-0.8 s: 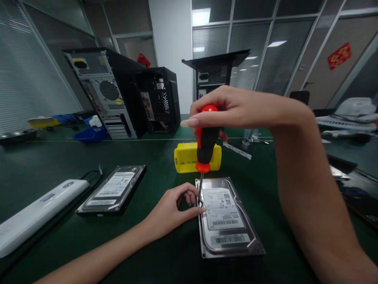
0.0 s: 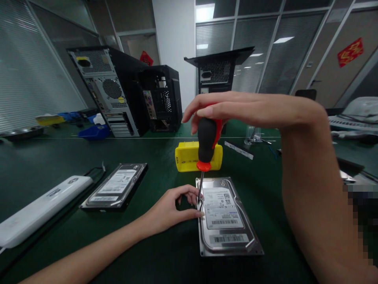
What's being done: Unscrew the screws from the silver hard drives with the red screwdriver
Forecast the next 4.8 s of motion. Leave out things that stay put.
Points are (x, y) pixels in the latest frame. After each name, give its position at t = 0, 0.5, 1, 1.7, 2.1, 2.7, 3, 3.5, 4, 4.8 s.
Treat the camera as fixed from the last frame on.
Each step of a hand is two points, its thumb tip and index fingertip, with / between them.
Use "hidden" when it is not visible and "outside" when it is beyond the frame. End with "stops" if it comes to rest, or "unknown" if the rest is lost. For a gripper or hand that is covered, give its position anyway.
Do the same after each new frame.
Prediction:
red and black screwdriver: (206, 147) (205, 145) (205, 146) (201, 149) (203, 147) (198, 151) (205, 150) (199, 146) (200, 149) (199, 150)
left hand: (204, 214)/(202, 201) (203, 211)/(202, 201) (195, 207)/(201, 194) stops
right hand: (198, 112)/(185, 126) (194, 113)/(197, 127) (186, 117)/(212, 128) (195, 124)/(183, 127) (188, 114)/(194, 129) (175, 123)/(187, 139) (178, 119)/(195, 130) (184, 120)/(187, 130) (185, 127)/(180, 130) (179, 128)/(182, 134)

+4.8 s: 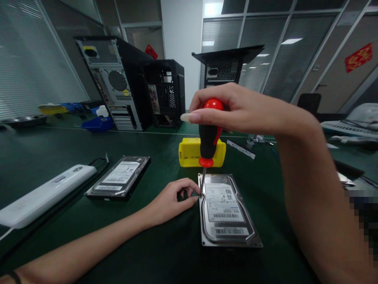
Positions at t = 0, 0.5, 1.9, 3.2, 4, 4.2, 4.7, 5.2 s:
right hand: (192, 118)/(192, 126) (191, 122)/(187, 120) (190, 125)/(194, 119) (198, 123)/(186, 93) (199, 123)/(184, 115) (208, 125)/(192, 112) (204, 132)/(191, 129) (201, 133)/(185, 116)

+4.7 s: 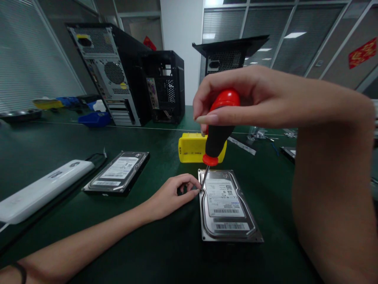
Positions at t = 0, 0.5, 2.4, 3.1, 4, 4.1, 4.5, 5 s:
red and black screwdriver: (216, 139) (215, 132) (263, 162) (255, 185) (258, 189) (259, 189) (247, 179) (247, 179)
left hand: (199, 190)/(201, 191) (198, 193)/(200, 192) (201, 199)/(203, 192) (204, 199)/(204, 191) (204, 205)/(204, 191) (205, 208)/(204, 191) (206, 217)/(204, 192) (201, 199)/(202, 191)
right hand: (207, 123)/(193, 121) (203, 124)/(186, 107) (241, 142)/(244, 147) (254, 194)/(245, 170) (255, 195)/(242, 179) (255, 194)/(244, 179) (219, 161)/(212, 157) (214, 154)/(213, 157)

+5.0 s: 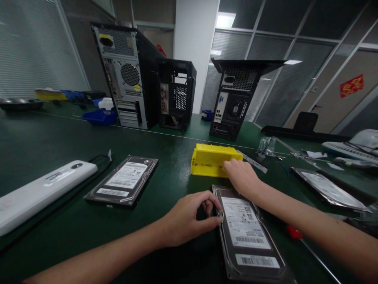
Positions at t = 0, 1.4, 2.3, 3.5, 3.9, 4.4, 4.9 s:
red and black screwdriver: (291, 228) (291, 228) (291, 228) (291, 228) (291, 228) (284, 213) (351, 160)
left hand: (222, 222)/(221, 212) (222, 218)/(225, 213) (221, 217)/(224, 213) (221, 218)/(224, 212) (229, 268)/(221, 208) (232, 280)/(222, 207) (230, 277)/(221, 207)
right hand: (228, 169)/(226, 172) (267, 222)/(258, 220) (275, 227)/(255, 212) (278, 232)/(260, 220) (287, 220)/(275, 201) (278, 202)/(272, 188) (350, 153)/(341, 142)

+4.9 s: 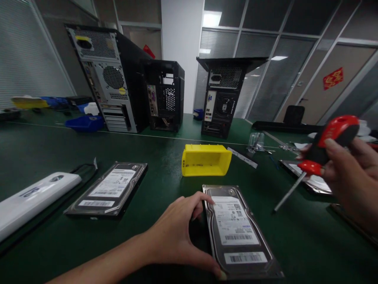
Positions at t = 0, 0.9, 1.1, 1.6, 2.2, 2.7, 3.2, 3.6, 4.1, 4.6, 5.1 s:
red and black screwdriver: (323, 151) (315, 166) (309, 166) (293, 163) (290, 164) (283, 161) (284, 161) (293, 164) (290, 165) (283, 160) (284, 162)
left hand: (219, 279)/(211, 207) outside/(218, 197) outside/(219, 192) outside/(220, 191) outside/(219, 192) outside/(219, 190) outside/(217, 190) outside/(219, 189) outside/(218, 190) outside/(219, 191) outside/(219, 191)
right hand: (324, 144)/(317, 133) (313, 157)/(313, 141) (306, 157)/(307, 140) (283, 157)/(297, 139) (293, 155)/(286, 137) (276, 150)/(288, 127) (313, 129)/(284, 127) (305, 133)/(299, 129) (294, 135)/(297, 140) (308, 122)/(287, 127) (326, 119)/(287, 122)

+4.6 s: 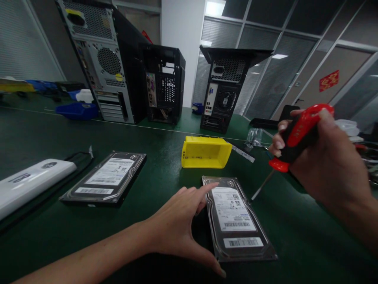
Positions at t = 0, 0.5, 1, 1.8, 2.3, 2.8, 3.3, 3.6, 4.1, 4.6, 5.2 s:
right hand: (317, 112)/(294, 118) (336, 109)/(296, 112) (312, 116)/(298, 127) (342, 111)/(301, 112) (320, 114)/(305, 120) (321, 116)/(308, 120) (337, 112)/(301, 109) (313, 120)/(305, 123) (337, 110)/(293, 113) (350, 108)/(299, 121) (352, 109)/(299, 116)

